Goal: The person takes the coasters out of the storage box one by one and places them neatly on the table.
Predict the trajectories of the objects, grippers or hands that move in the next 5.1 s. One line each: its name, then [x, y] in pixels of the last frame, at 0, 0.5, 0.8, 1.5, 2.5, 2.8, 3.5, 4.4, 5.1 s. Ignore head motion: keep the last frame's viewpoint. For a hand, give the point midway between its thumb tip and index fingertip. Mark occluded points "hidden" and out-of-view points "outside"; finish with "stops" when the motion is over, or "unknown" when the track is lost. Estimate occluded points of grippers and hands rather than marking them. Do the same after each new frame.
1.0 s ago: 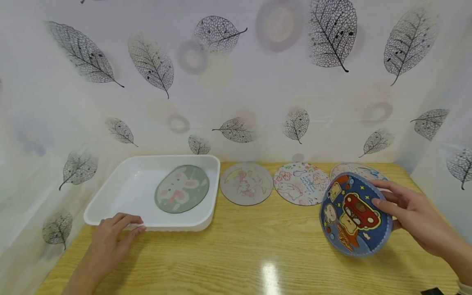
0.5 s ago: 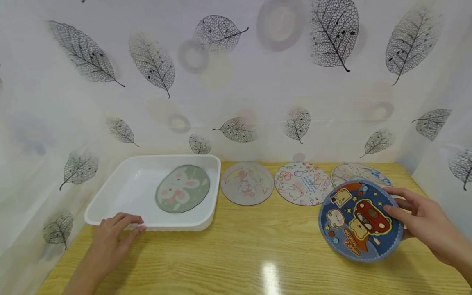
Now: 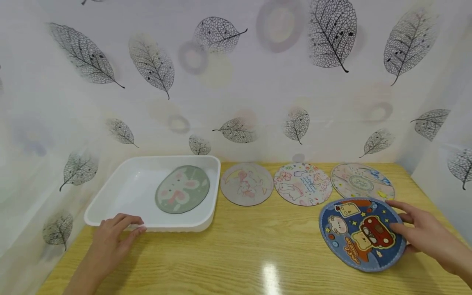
blue cartoon bear coaster: [359, 230] [358, 237] [352, 234] stops

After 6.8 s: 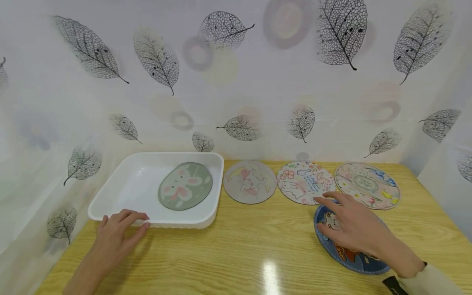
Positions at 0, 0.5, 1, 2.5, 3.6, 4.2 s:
right hand: [315, 213] [304, 209] [289, 202] [243, 194] [209, 189] [196, 187]

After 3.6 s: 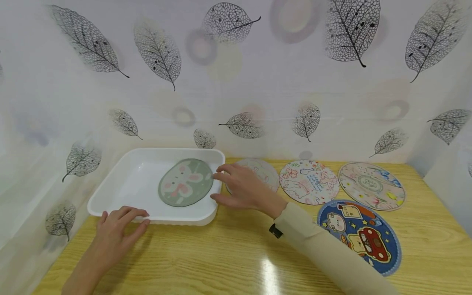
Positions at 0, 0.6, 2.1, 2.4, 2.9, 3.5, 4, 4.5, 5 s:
right hand: [211, 188] [198, 186] [190, 175] [193, 173] [197, 169] [191, 169] [189, 165] stops

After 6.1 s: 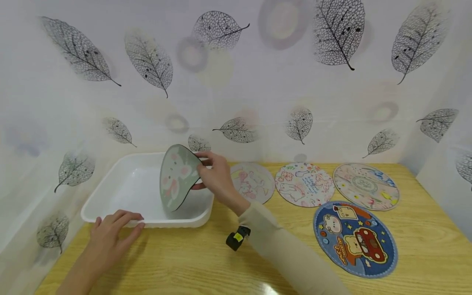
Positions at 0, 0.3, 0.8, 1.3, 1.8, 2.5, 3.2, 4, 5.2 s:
green bunny coaster: [180, 176] [182, 176] [186, 172] [187, 169] [189, 168] [193, 170] [200, 172] [209, 178] [235, 184]
right hand: [194, 161] [195, 160] [196, 156] [197, 152] [197, 152] [201, 153] [208, 155] [219, 161] [252, 161]

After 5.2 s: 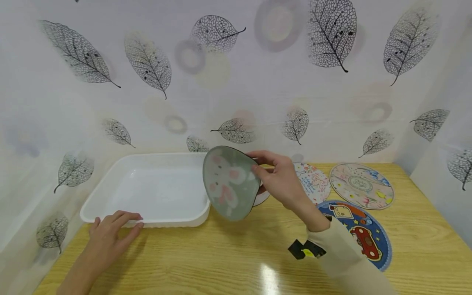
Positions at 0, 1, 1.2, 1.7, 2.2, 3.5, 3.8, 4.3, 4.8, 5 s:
green bunny coaster: [232, 183] [253, 196] [255, 200] [259, 211] [269, 217] [275, 232] [275, 235] stops
right hand: [249, 161] [268, 175] [269, 180] [274, 188] [283, 193] [299, 214] [300, 219] [302, 224] stops

